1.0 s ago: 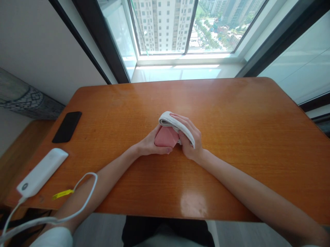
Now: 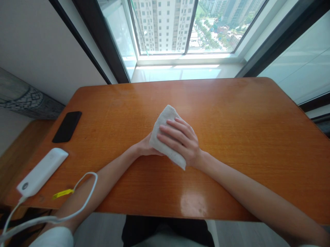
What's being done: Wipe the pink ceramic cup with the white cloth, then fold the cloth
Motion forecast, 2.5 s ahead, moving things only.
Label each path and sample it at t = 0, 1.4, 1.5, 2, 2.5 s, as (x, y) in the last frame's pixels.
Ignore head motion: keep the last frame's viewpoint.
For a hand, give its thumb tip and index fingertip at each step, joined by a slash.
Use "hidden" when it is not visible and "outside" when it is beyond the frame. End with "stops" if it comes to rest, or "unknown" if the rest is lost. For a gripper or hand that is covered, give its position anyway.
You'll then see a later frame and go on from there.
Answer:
pink faceted ceramic cup: hidden (167, 138) (168, 141) (171, 148) (168, 149)
white cloth: (168, 135) (176, 123) (176, 127) (178, 132) (175, 135)
left hand: (173, 145)/(172, 132) (173, 154)/(173, 128) (172, 158)/(174, 132) (173, 169)/(180, 139) (173, 159)/(168, 157)
right hand: (169, 150)/(158, 137) (180, 128)/(168, 120) (180, 133)/(167, 123) (182, 136)/(169, 132) (167, 151)/(164, 136)

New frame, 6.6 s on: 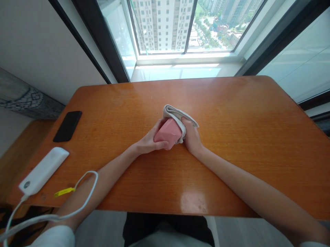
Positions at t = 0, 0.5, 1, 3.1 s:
white cloth: (179, 119) (179, 118) (182, 116) (166, 134)
left hand: (170, 147)/(172, 120) (171, 147)/(166, 112) (171, 148)/(171, 116) unknown
right hand: (182, 116)/(173, 122) (178, 114)/(169, 120) (171, 124)/(173, 122) (161, 164)/(155, 139)

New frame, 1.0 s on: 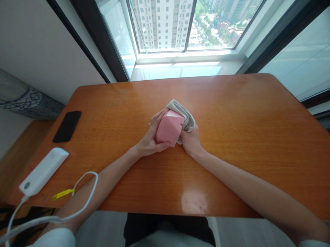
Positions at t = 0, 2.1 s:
white cloth: (182, 116) (166, 134)
right hand: (171, 124)/(174, 122) (161, 164)/(155, 139)

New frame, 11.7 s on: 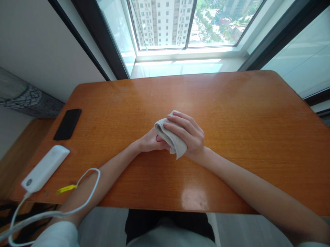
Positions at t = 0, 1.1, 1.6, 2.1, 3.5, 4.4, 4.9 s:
pink faceted ceramic cup: (160, 139) (166, 136) (166, 137) (165, 137) (161, 139) (170, 135) (164, 138)
white cloth: (171, 137) (178, 126) (171, 137) (176, 129) (171, 135) (179, 123) (173, 131)
left hand: (175, 147)/(171, 140) (171, 147)/(177, 123) unknown
right hand: (165, 143)/(163, 126) (173, 128)/(171, 114) (163, 146)/(152, 148) (170, 131)/(170, 117) (167, 139)/(165, 125) (174, 126)/(174, 114) (171, 139)/(169, 122)

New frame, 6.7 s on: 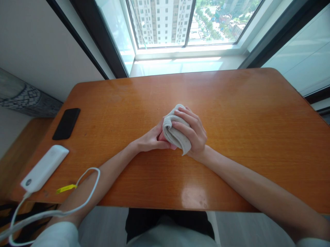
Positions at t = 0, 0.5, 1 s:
white cloth: (176, 130) (172, 139) (177, 128)
right hand: (173, 140)/(171, 127) (166, 145)/(156, 153) (171, 136)/(171, 117)

